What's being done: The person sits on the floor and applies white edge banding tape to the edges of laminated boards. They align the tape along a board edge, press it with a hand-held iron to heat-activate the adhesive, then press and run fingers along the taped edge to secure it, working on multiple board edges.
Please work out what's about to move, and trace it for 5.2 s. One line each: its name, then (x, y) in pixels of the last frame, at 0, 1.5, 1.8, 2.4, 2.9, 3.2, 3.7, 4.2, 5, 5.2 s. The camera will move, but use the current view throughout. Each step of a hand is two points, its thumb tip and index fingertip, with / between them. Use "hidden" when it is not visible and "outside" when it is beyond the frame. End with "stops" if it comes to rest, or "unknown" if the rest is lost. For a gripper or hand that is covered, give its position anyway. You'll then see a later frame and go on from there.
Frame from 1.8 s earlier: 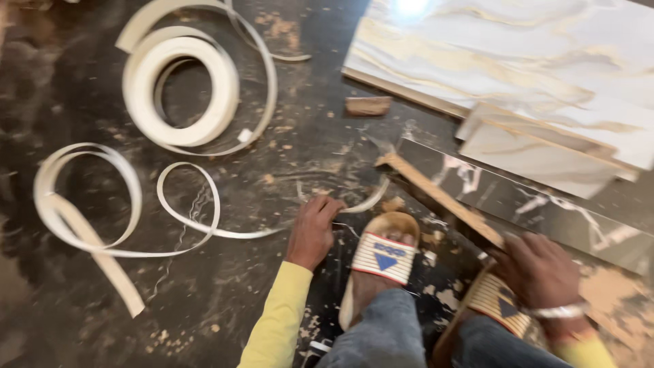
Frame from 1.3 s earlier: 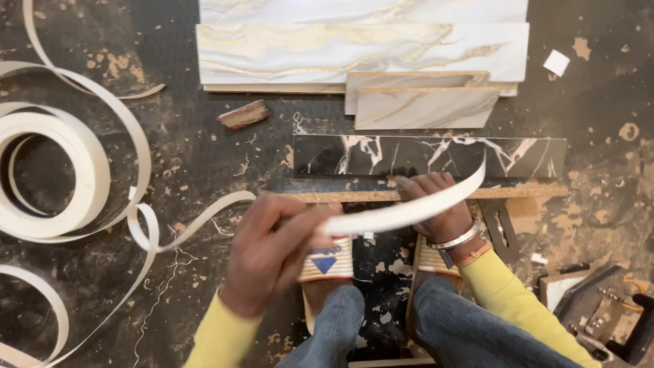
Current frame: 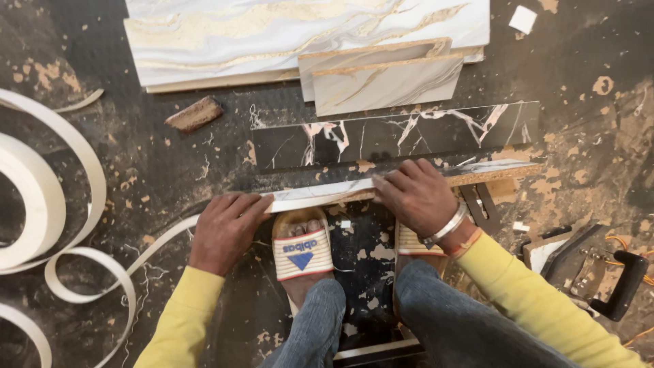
long narrow white marble-patterned board: (366, 184) (322, 186) (329, 187) (330, 184) (310, 188) (312, 183) (317, 187) (321, 189) (318, 189) (316, 188)
white edge banding tape: (307, 198) (313, 196) (323, 199) (326, 191) (309, 195) (318, 192) (332, 192) (329, 194) stops
metal clothes iron with black handle: (593, 274) (593, 274) (593, 274) (593, 274) (593, 274) (593, 274) (578, 282) (566, 272) (509, 163) (504, 159)
left hand: (263, 215)/(268, 195) (174, 235)/(176, 213) (198, 234)/(184, 202) (175, 222)/(191, 200) (353, 203)/(351, 165) (430, 187)/(426, 163) (425, 183)/(428, 164) (434, 180)/(434, 171) stops
right hand: (372, 200)/(371, 172) (449, 173)/(445, 155) (464, 173)/(461, 157) (467, 169)/(462, 155) (463, 173)/(459, 159) (459, 186)/(474, 152) (614, 257)/(605, 255) (618, 252)/(583, 251) (539, 133)/(518, 150) (524, 129)/(512, 146)

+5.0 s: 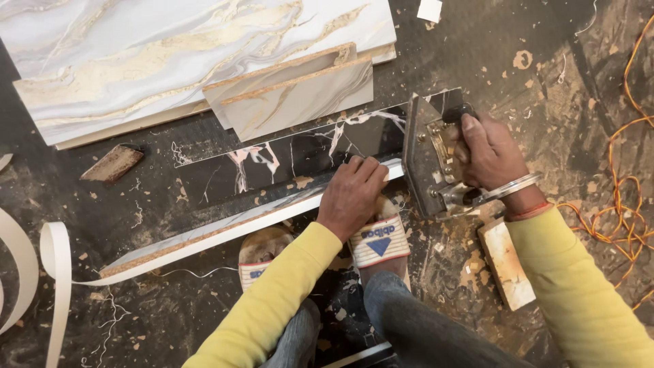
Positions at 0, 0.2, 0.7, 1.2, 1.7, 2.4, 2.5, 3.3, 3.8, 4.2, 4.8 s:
white edge banding tape: (266, 220) (263, 218) (262, 212) (262, 213) (253, 217) (247, 221) (247, 222) (254, 222) (256, 223) (262, 221) (264, 220)
metal clothes iron with black handle: (437, 155) (432, 153) (411, 165) (386, 174) (353, 187) (321, 198) (323, 196) (401, 170) (370, 185) (343, 199) (298, 210)
left hand: (384, 182)/(380, 174) (380, 182)/(378, 171) (360, 189)/(352, 176) (347, 196)/(333, 182) (322, 204)/(311, 190) (314, 207)/(301, 191) (317, 210)/(303, 191) (332, 209)/(325, 192) (330, 203)/(325, 195) (306, 219)/(295, 206) (283, 222)/(273, 209)
right hand: (467, 118)/(453, 137) (452, 116)/(447, 134) (420, 128)/(425, 135) (393, 139)/(396, 139) (358, 156)/(369, 155) (332, 171)/(342, 165) (338, 172)/(348, 166) (422, 145)/(427, 148) (387, 161)/(394, 163) (354, 179)/(358, 167) (314, 196)/(318, 184)

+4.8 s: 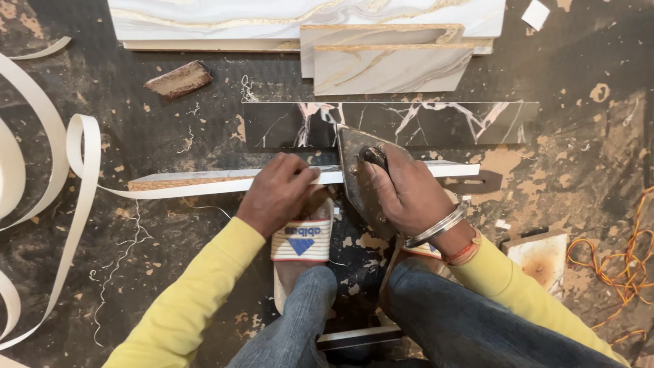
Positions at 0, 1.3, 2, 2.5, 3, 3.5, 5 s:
long narrow white marble-patterned board: (305, 174) (309, 173) (305, 173) (291, 178) (293, 175) (301, 173) (307, 179)
metal clothes iron with black handle: (373, 179) (342, 175) (427, 182) (529, 242) (558, 275) (571, 272) (571, 272)
left hand: (319, 188)/(313, 172) (302, 186)/(294, 173) (301, 189)/(298, 174) (287, 193)/(288, 177) (294, 189)/(292, 174) (298, 190)/(291, 175) (314, 195)/(311, 180)
right hand: (371, 170)/(375, 159) (331, 166)/(347, 155) (431, 164)/(436, 164) (546, 213)/(541, 206) (570, 244)/(596, 243) (435, 185)/(437, 167) (384, 188)/(384, 175)

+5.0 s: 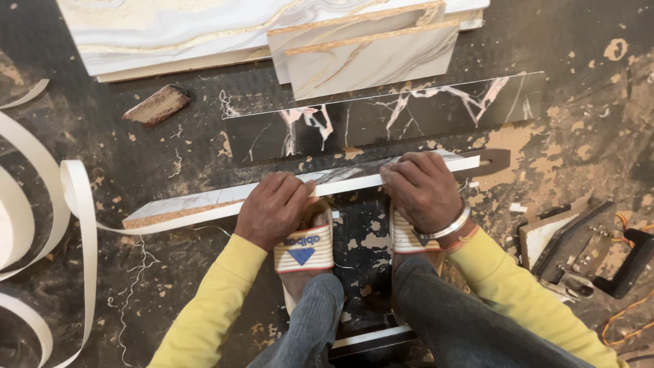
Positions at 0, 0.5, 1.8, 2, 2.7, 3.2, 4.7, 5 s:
white edge banding tape: (307, 191) (309, 193) (302, 191) (304, 191) (301, 190) (302, 194) (297, 200) (299, 202)
left hand: (314, 199)/(308, 184) (313, 201)/(314, 183) (311, 196)/(300, 184) (312, 197)/(300, 184) (310, 195)/(294, 184) (312, 200)/(295, 191) (315, 208)/(303, 194) (318, 209)/(305, 195)
right hand: (385, 184)/(383, 171) (362, 191)/(358, 175) (402, 122)/(422, 140) (339, 147)/(372, 163) (397, 137)/(421, 133) (443, 124)/(436, 127) (477, 147)/(466, 162) (486, 152)/(479, 159)

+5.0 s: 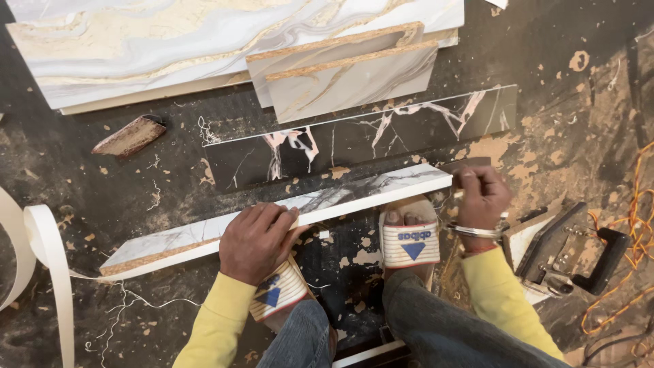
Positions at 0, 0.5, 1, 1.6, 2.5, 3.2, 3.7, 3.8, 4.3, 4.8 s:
long narrow white marble-patterned board: (283, 212) (288, 214) (294, 209) (284, 206) (278, 203) (277, 205) (289, 193) (304, 191) (400, 169) (399, 171)
white edge banding tape: (286, 222) (292, 224) (293, 218) (285, 215) (279, 212) (277, 213) (290, 201) (304, 199) (400, 174) (398, 178)
flat dark slotted metal blade: (465, 167) (465, 167) (465, 167) (465, 167) (465, 167) (465, 167) (459, 181) (457, 189) (482, 193) (491, 193)
left hand: (306, 228)/(293, 215) (301, 232)/(288, 217) (289, 227)/(277, 211) (277, 226)/(264, 211) (266, 223)/(250, 213) (266, 220)/(248, 212) (284, 212)/(265, 204) (301, 210)/(282, 201) (400, 189)/(385, 169) (355, 196)/(366, 176)
right hand: (466, 161)/(460, 168) (393, 150)/(417, 160) (290, 183)/(325, 175) (306, 181)/(345, 157) (447, 138)/(441, 141) (436, 169)/(437, 168) (439, 182)/(456, 150) (428, 188)/(451, 156) (456, 209)/(492, 192) (589, 236)/(579, 247)

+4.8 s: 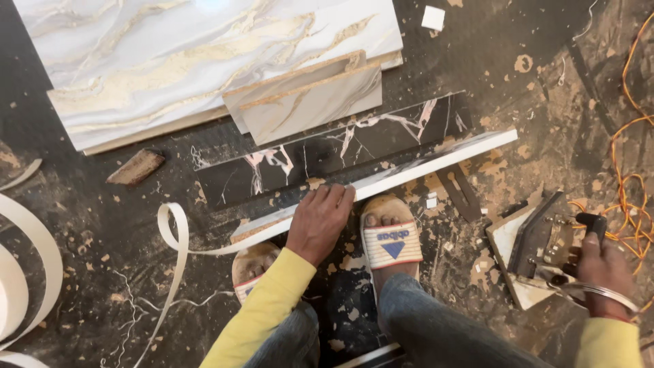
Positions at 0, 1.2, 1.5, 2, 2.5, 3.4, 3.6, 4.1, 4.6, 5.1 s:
long narrow white marble-patterned board: (378, 181) (381, 183) (380, 183) (379, 184) (380, 184) (370, 186) (372, 186) (365, 190) stops
white edge banding tape: (378, 187) (378, 191) (368, 194) (372, 193) (375, 191) (364, 192) (366, 191) (361, 194) (358, 197) (367, 194)
metal clothes iron with black handle: (557, 245) (414, 169) (385, 179) (369, 185) (356, 189) (320, 205) (309, 209) (260, 227) (252, 227) (207, 245)
left hand: (340, 208)/(348, 188) (354, 208)/(355, 195) (354, 205)/(349, 196) (336, 213)/(328, 205) (321, 221)/(311, 209) (290, 229)/(281, 219) (287, 227)/(281, 220) (287, 233)/(277, 223) (275, 239)/(266, 224) (274, 232)/(270, 217)
right hand: (589, 229)/(584, 243) (435, 139)/(437, 163) (409, 149)/(413, 172) (389, 155)/(392, 178) (379, 156)/(384, 180) (357, 161)/(361, 182) (351, 162)/(355, 183) (310, 181)/(316, 201) (315, 181)/(322, 201) (279, 195)/(290, 214)

